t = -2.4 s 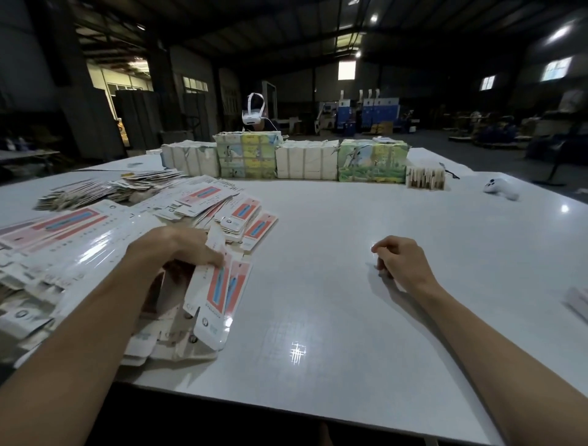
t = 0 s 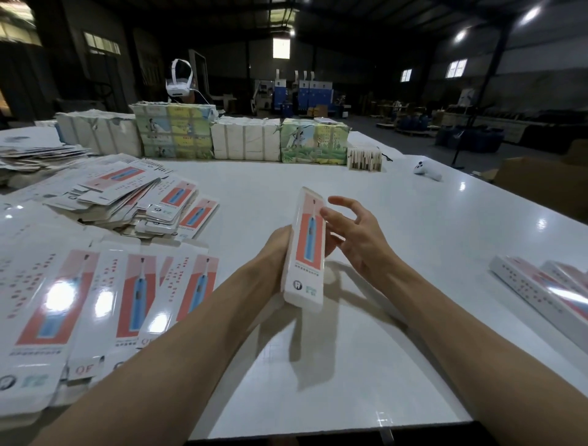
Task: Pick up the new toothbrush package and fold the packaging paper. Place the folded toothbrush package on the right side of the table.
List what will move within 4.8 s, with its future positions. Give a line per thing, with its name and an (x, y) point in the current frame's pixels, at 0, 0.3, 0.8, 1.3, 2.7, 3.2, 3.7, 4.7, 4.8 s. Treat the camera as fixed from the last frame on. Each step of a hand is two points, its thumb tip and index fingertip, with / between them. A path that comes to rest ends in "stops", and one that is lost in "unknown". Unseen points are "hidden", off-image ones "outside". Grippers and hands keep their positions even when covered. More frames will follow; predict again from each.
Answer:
white and red toothbrush package: (308, 246) (317, 254) (307, 260) (324, 267) (307, 264) (304, 270) (303, 248) (490, 295) (522, 303)
left hand: (304, 222)/(311, 231) (326, 208)/(301, 187) (338, 245)/(311, 201) (351, 254)/(331, 213) (340, 249)/(315, 208) (338, 251)/(314, 215) (297, 209)/(306, 208) (352, 260)/(363, 260) (354, 264)/(365, 267)
right hand: (325, 208)/(329, 201) (328, 209)/(336, 200) (327, 213)/(324, 210) (342, 211)/(335, 211) (333, 214)/(327, 210) (333, 216)/(326, 218) (321, 214)/(318, 216) (452, 278)/(463, 262) (480, 285)/(491, 264)

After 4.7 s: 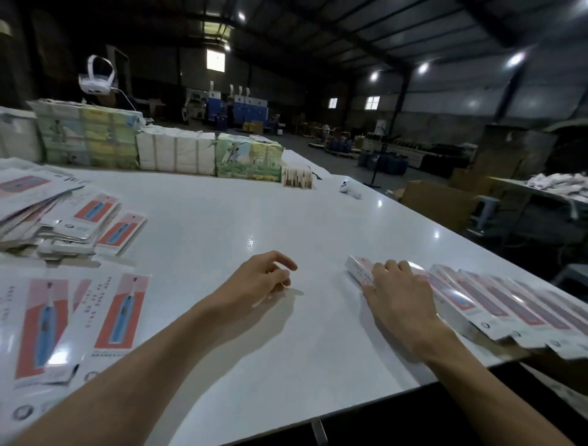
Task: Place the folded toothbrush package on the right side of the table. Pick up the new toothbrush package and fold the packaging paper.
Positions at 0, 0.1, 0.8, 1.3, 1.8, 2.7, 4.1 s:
white and red toothbrush package: (386, 292) (406, 297) (427, 291) stops
white and red toothbrush package: (114, 319) (114, 319) (114, 319) (114, 319) (112, 327) (263, 271) (248, 271)
left hand: (286, 272)/(295, 271) (287, 275)/(298, 277) (281, 275)/(294, 280) (245, 248)/(243, 250) (145, 308)/(84, 286) (256, 251)/(260, 257) (241, 228)/(265, 245)
right hand: (367, 282)/(376, 268) (388, 286)/(395, 269) (330, 247)/(334, 245) (286, 250)/(283, 253) (286, 253)/(280, 259) (284, 239)/(280, 244) (263, 235)/(268, 224)

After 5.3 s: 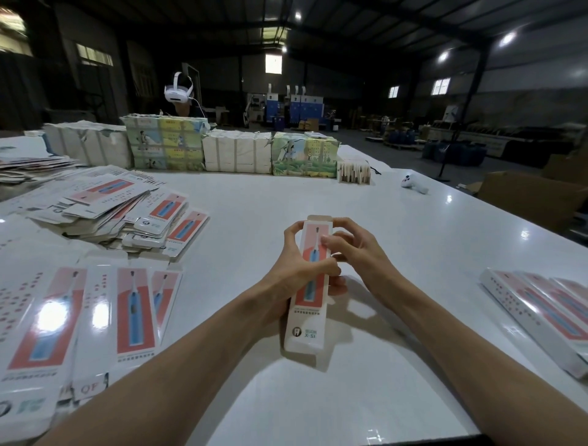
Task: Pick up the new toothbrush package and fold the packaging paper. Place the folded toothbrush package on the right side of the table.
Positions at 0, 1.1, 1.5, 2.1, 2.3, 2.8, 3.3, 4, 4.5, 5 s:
white and red toothbrush package: (311, 280) (316, 294) (318, 294) (305, 292) (307, 292) (311, 269) (316, 256) (525, 317) (527, 296) (527, 296)
left hand: (341, 268)/(309, 224) (352, 281)/(328, 233) (355, 280)/(325, 225) (345, 274)/(317, 228) (346, 275)/(316, 230) (300, 225)/(289, 220) (315, 217)/(303, 208) (332, 272)/(351, 274) (336, 269)/(350, 272) (306, 249)/(298, 245)
right hand: (324, 233)/(321, 227) (343, 231)/(334, 232) (345, 231)/(333, 233) (332, 233)/(325, 231) (333, 233)/(325, 232) (326, 234)/(317, 233) (316, 268)/(321, 244) (489, 304)/(495, 282) (415, 265)/(419, 241) (336, 246)/(333, 242)

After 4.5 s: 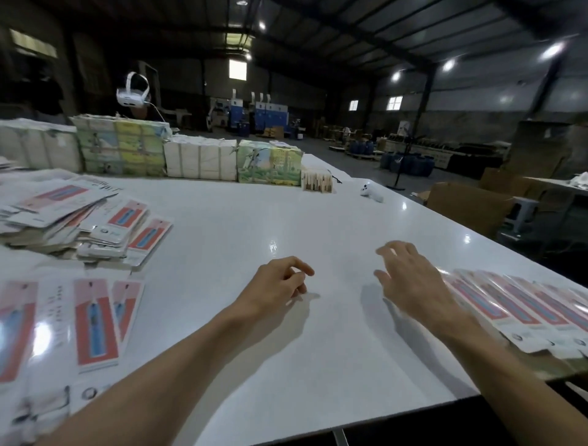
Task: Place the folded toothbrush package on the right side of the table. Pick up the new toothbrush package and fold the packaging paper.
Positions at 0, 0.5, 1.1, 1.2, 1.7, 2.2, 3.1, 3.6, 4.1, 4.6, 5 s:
white and red toothbrush package: (86, 329) (86, 329) (76, 343) (75, 345) (71, 332) (107, 270) (274, 271) (274, 276) (262, 268) (263, 264) (271, 263)
left hand: (299, 273)/(312, 275) (271, 254)/(263, 251) (125, 329)/(45, 276) (125, 331)/(41, 265) (102, 313)/(50, 261) (138, 234)/(124, 247) (254, 233)/(274, 253) (262, 232)/(281, 253) (260, 229)/(279, 253) (258, 230)/(272, 243) (266, 224)/(271, 224)
right hand: (369, 266)/(372, 245) (299, 251)/(296, 247) (299, 254)/(290, 253) (297, 256)/(287, 254) (295, 258)/(284, 254) (295, 256)/(284, 256) (284, 231)/(282, 220) (284, 228)/(282, 233) (281, 230)/(285, 216) (278, 230)/(280, 218) (284, 229)/(282, 216)

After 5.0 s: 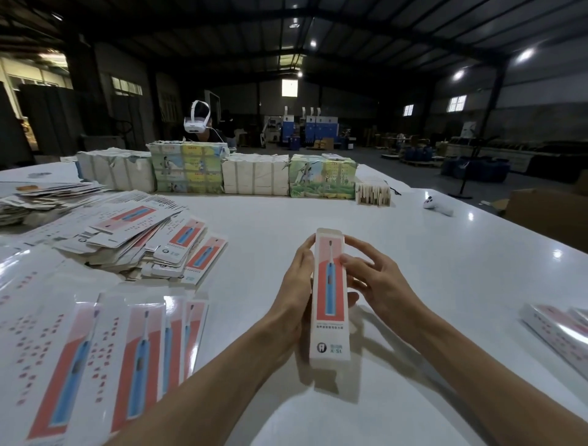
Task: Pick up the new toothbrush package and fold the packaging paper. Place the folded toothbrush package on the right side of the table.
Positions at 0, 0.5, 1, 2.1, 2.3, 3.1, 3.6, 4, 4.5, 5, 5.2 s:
white and red toothbrush package: (329, 294) (327, 307) (334, 322) (332, 332) (330, 336) (344, 325) (355, 315) (538, 360) outside (584, 353) (584, 353)
left hand: (323, 248)/(327, 247) (356, 295)/(322, 254) (366, 305)/(341, 261) (365, 299)/(339, 249) (360, 296)/(333, 252) (333, 260)/(315, 250) (323, 252)/(344, 262) (357, 293)/(374, 295) (361, 304)/(379, 305) (323, 281)/(333, 267) (325, 277)/(321, 269)
right hand: (343, 255)/(339, 238) (339, 262)/(331, 254) (357, 256)/(344, 252) (360, 254)/(345, 256) (351, 257)/(339, 255) (335, 261)/(342, 260) (326, 301)/(338, 275) (488, 339)/(491, 306) (518, 332)/(521, 298) (336, 275)/(335, 281) (338, 281)/(337, 288)

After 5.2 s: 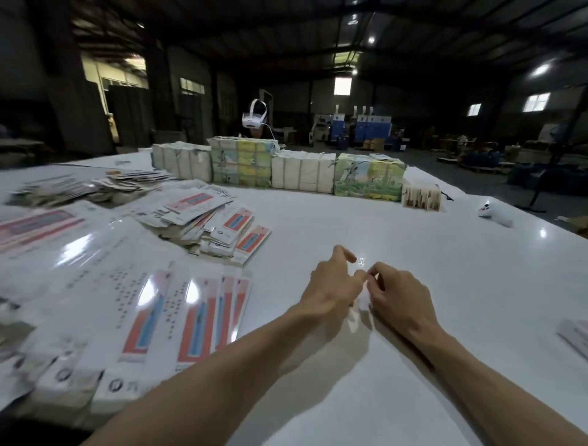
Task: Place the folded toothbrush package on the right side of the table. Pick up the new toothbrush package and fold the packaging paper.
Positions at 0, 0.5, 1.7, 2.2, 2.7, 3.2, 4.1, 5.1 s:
white and red toothbrush package: (187, 329) (208, 349) (361, 301) (360, 307) (357, 301) (351, 296) (369, 299) (362, 315)
left hand: (360, 269)/(357, 261) (256, 294)/(208, 286) (372, 267)/(372, 277) (351, 247)/(379, 276) (363, 245)/(383, 276) (350, 250)/(367, 268) (392, 278)/(369, 234) (401, 306)/(381, 254)
right hand: (373, 275)/(371, 282) (374, 277)/(367, 282) (386, 250)/(384, 237) (377, 251)/(376, 255) (379, 249)/(369, 247) (373, 251)/(370, 240) (381, 249)/(384, 235) (400, 252)/(389, 248)

